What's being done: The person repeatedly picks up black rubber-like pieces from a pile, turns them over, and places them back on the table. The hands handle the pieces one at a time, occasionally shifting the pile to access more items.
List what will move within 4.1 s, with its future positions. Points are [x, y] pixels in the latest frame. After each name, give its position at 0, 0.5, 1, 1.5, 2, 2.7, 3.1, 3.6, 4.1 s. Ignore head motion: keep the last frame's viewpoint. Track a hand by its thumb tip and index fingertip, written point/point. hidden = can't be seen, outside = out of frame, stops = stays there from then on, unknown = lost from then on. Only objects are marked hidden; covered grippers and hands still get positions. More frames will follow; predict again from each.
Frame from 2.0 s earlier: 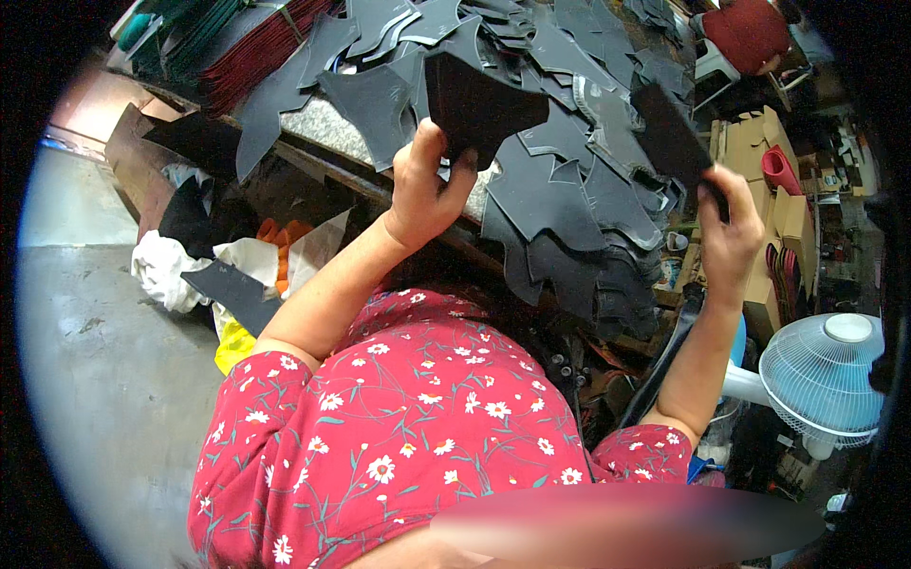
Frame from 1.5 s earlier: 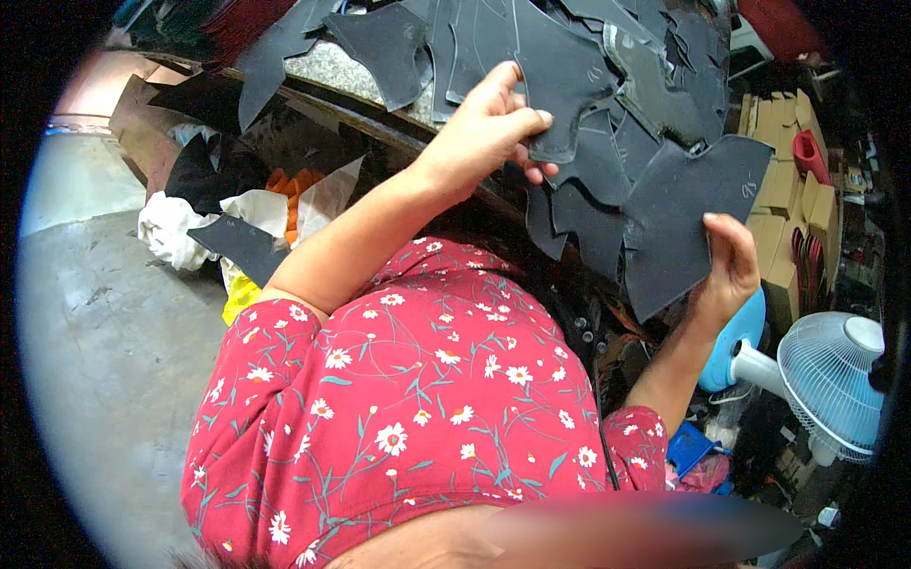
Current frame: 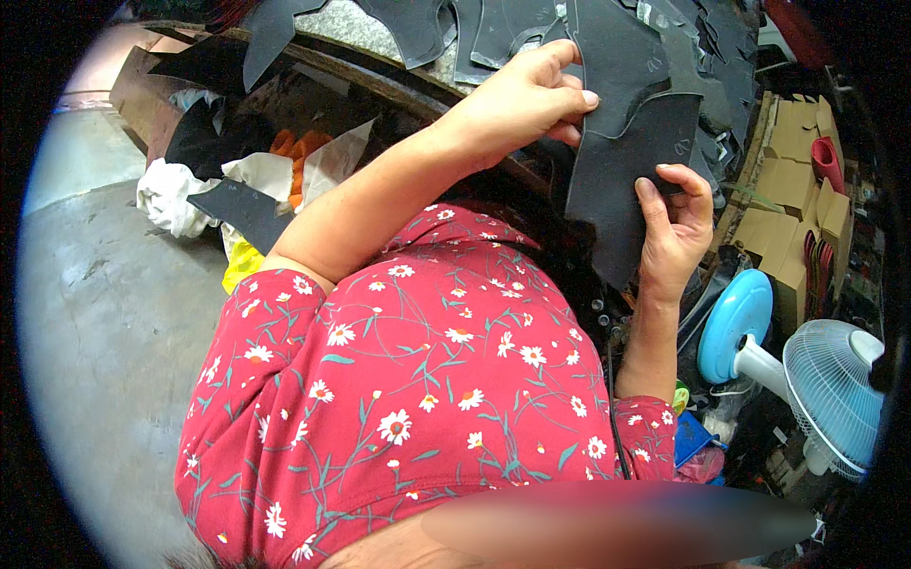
black pointed rubber piece: [621, 60] [622, 63] [630, 72] [631, 75] [632, 79] [616, 68] [613, 73] [614, 77] [638, 91]
black notched rubber piece: [626, 182] [620, 182] [606, 201] [599, 204] [598, 208] [583, 204] [579, 207] [577, 213] [604, 209]
left hand: [604, 101]/[595, 83] [604, 150]/[588, 66] [602, 151]/[602, 85] [591, 160]/[613, 115] [593, 162]/[616, 121] [623, 145]/[629, 117] [617, 141]/[622, 129] [619, 150]/[626, 139] [604, 182]/[606, 175]
right hand: [639, 182]/[663, 166] [634, 182]/[656, 168] [659, 160]/[670, 140] [655, 157]/[660, 150] [653, 159]/[654, 153] [658, 146]/[656, 181] [640, 151]/[656, 171] [651, 146]/[652, 181] [685, 128]/[675, 147]

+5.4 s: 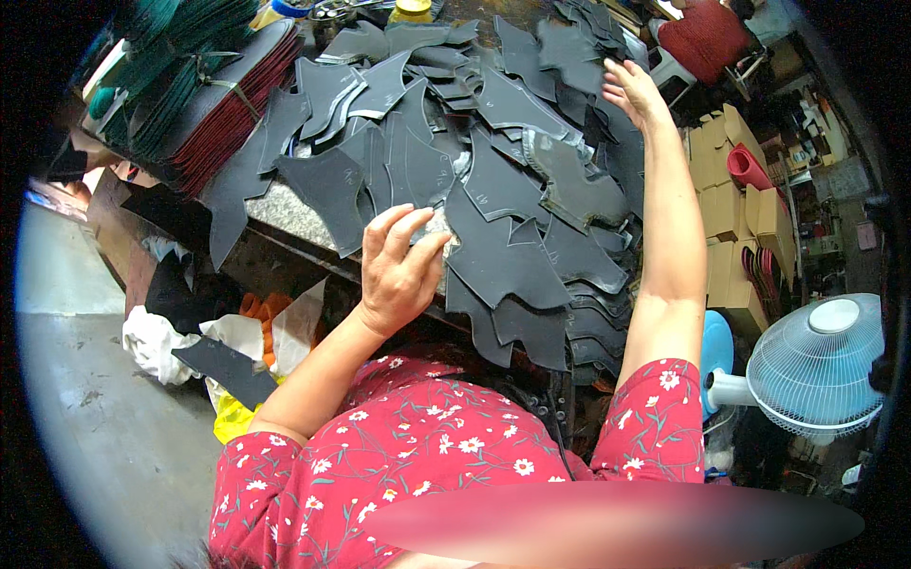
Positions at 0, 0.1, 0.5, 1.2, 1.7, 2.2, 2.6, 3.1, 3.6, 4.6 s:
black pointed rubber piece: [565, 40] [550, 52] [550, 52] hidden hidden hidden hidden hidden hidden hidden
black notched rubber piece: [579, 71] [563, 88] [563, 88] hidden hidden hidden hidden hidden hidden hidden
black notched rubber piece: hidden [614, 103] [614, 103] [613, 95] [646, 83] [685, 62] [619, 180] [569, 245] [511, 260] [500, 269]
black pointed rubber piece: [419, 164] [419, 164] [419, 164] [419, 164] [419, 164] [419, 164] [419, 164] [439, 147] [399, 172] [448, 168]
left hand: [435, 251]/[444, 233] [434, 250]/[443, 233] [433, 249]/[441, 235] [440, 252]/[445, 238] [442, 247]/[447, 235] [446, 250]/[449, 235] [427, 221]/[417, 207] [433, 204]/[435, 172] [400, 221]/[418, 199] [438, 212]/[455, 184]
right hand: [609, 60]/[614, 59] [626, 75]/[638, 72] [626, 119]/[648, 122] [606, 122]/[636, 109] [650, 76]/[650, 79] [679, 68]/[682, 59] [623, 196]/[625, 163] [574, 249]/[580, 209] [519, 253]/[512, 222] [507, 253]/[503, 223]

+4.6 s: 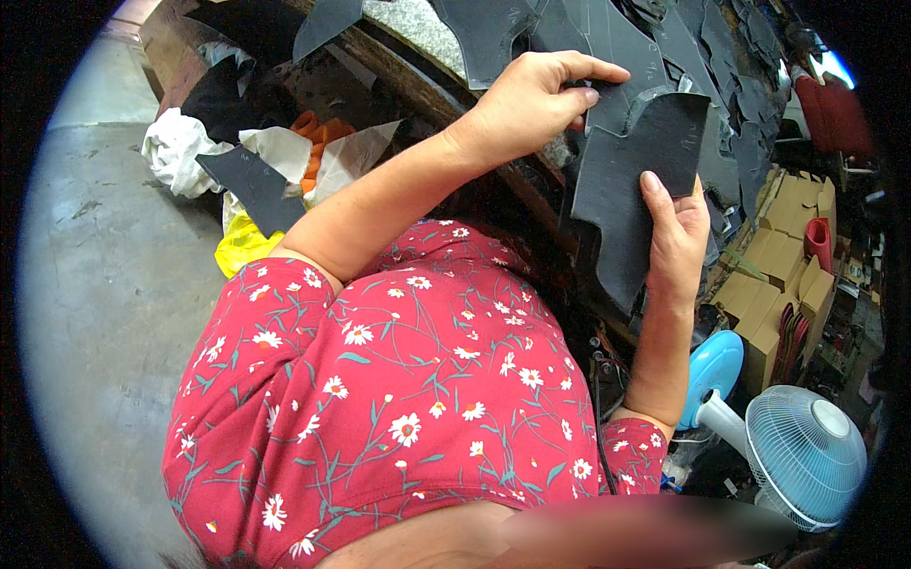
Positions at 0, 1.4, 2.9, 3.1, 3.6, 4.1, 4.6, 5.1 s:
black notched rubber piece: [633, 185] [609, 217] [613, 219] [613, 168] [721, 53] [705, 45] hidden hidden
black pointed rubber piece: [621, 64] [665, 93] [717, 72] [679, 34] [751, 12] [728, 8] hidden hidden
black notched rubber piece: hidden hidden hidden hidden hidden [756, 104] [757, 99] [778, 104]
left hand: [596, 97]/[623, 81] [617, 172]/[651, 111] [632, 167]/[655, 132] [616, 119]/[613, 49] [570, 123]/[600, 85] [572, 129]/[593, 96] [578, 131]/[596, 101] [584, 133]/[596, 109]
right hand: [647, 174]/[650, 144] [664, 176]/[668, 157] [693, 157]/[676, 151] [653, 170]/[662, 136] [752, 54]/[762, 59] [744, 112]/[767, 125] [746, 98]/[769, 108] [784, 106]/[780, 99]

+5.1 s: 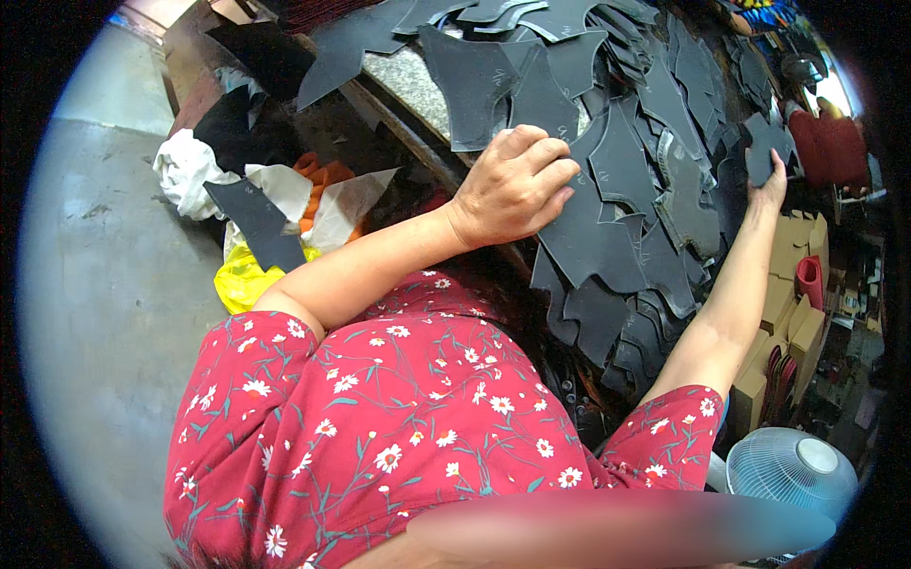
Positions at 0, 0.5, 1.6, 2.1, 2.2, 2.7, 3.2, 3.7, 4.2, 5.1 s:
black notched rubber piece: [766, 147] [774, 148] [641, 247] [641, 250] [627, 274] [615, 269] [614, 281] [634, 301] [634, 296] [689, 221]
black flared rubber piece: [572, 63] [572, 63] [572, 63] [572, 63] [572, 63] [572, 63] [593, 78] [612, 36] outside [592, 156]
left hand: [564, 192]/[576, 169] [573, 180]/[586, 160] [699, 171]/[707, 166] [651, 226]/[678, 181] [635, 243]/[675, 190] [549, 62]/[546, 53] [578, 73]/[568, 55] [617, 23]/[621, 5] outside [664, 112]/[650, 83]
right hand: [772, 148]/[768, 141] [776, 167]/[783, 161] [648, 284]/[681, 256] [645, 281]/[681, 252] [641, 279]/[668, 237] [626, 277]/[643, 235] [627, 289]/[648, 248] [645, 309]/[667, 267] [642, 306]/[667, 268] [708, 223]/[719, 202]

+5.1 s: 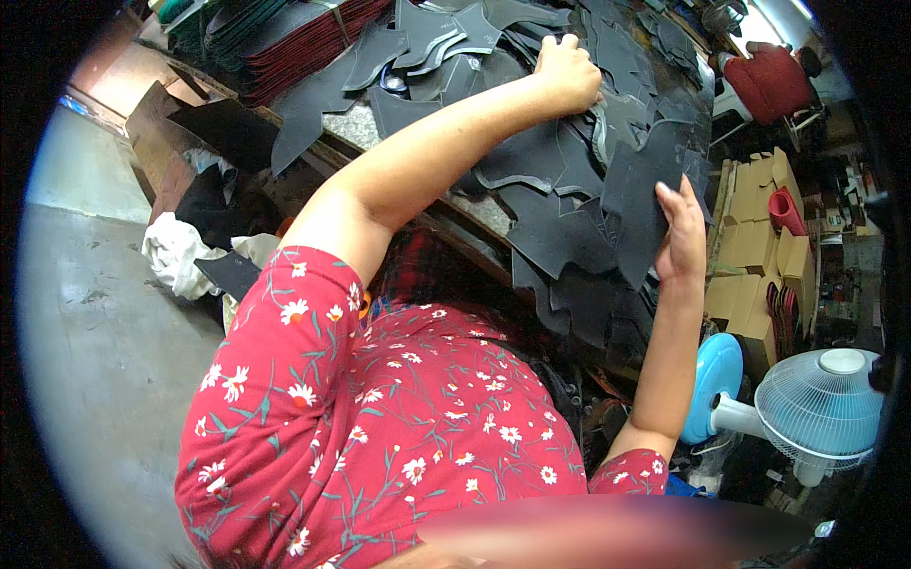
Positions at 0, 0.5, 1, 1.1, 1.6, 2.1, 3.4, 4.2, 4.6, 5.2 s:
black notched rubber piece: [643, 192] [680, 199] [660, 208] [657, 190] [660, 193] [641, 189] [624, 187] [620, 204] [617, 204] [613, 200]
black pointed rubber piece: hidden hidden hidden hidden [618, 74] [539, 242] [542, 249] [541, 267] [545, 273] [539, 264]
gray piece with glue-coated edges: [619, 121] [635, 170] hidden hidden hidden hidden hidden hidden hidden hidden
left hand: [596, 103]/[578, 80] [600, 120]/[610, 114] [601, 110]/[626, 109] [605, 109]/[627, 104] [649, 55]/[654, 45] [582, 206]/[592, 197] [597, 177]/[586, 191] [608, 206]/[605, 208] [606, 214]/[607, 208] [598, 212]/[596, 201]
right hand: [660, 187]/[667, 166] [682, 202]/[683, 182] [663, 201]/[661, 170] [659, 179]/[659, 154] [666, 179]/[666, 163] [642, 194]/[651, 171] [629, 203]/[632, 180] [618, 217]/[623, 194] [620, 212]/[629, 187] [605, 242]/[629, 190]

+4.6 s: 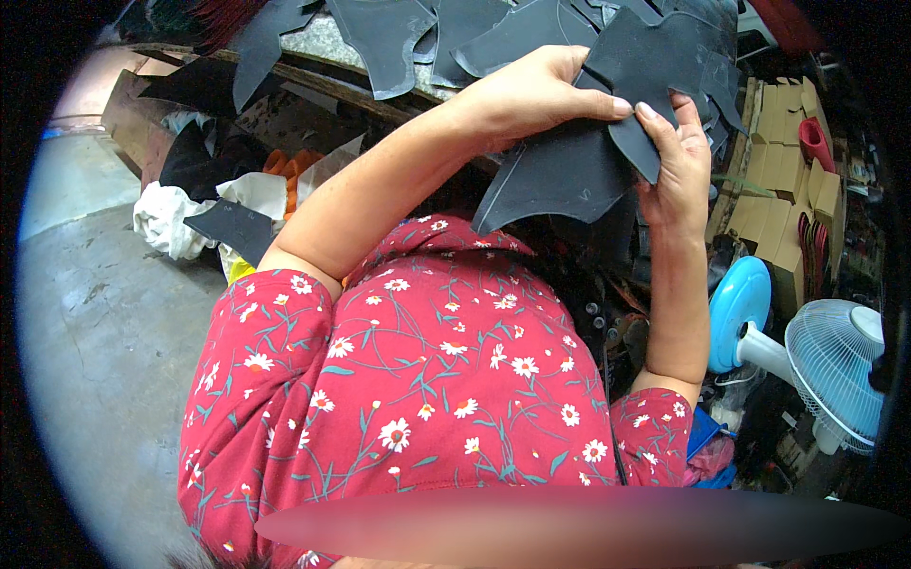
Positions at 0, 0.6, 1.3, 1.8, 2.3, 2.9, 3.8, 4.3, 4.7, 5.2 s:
black notched rubber piece: [643, 74] [637, 71] [635, 16] [624, 11] outside outside outside hidden hidden hidden
black pointed rubber piece: [558, 174] [550, 163] [573, 145] [563, 147] [539, 129] outside [662, 2] hidden hidden hidden
black notched rubber piece: hidden hidden hidden hidden hidden hidden [743, 31] [750, 51] [700, 150] [688, 170]
left hand: [627, 102]/[628, 98] [617, 100]/[613, 90] [626, 70]/[616, 41] [618, 71]/[608, 41] [515, 12]/[536, 23] [530, 99]/[544, 73] [534, 106]/[537, 81] [544, 106]/[541, 82] [543, 125]/[547, 100] [423, 29]/[421, 3]
right hand: [643, 102]/[652, 77] [628, 136]/[652, 81] [650, 113]/[645, 129] [621, 122]/[624, 126] [612, 96]/[608, 85] outside [726, 37]/[736, 45] [754, 62]/[752, 56] [707, 156]/[703, 131] [714, 176]/[708, 153]

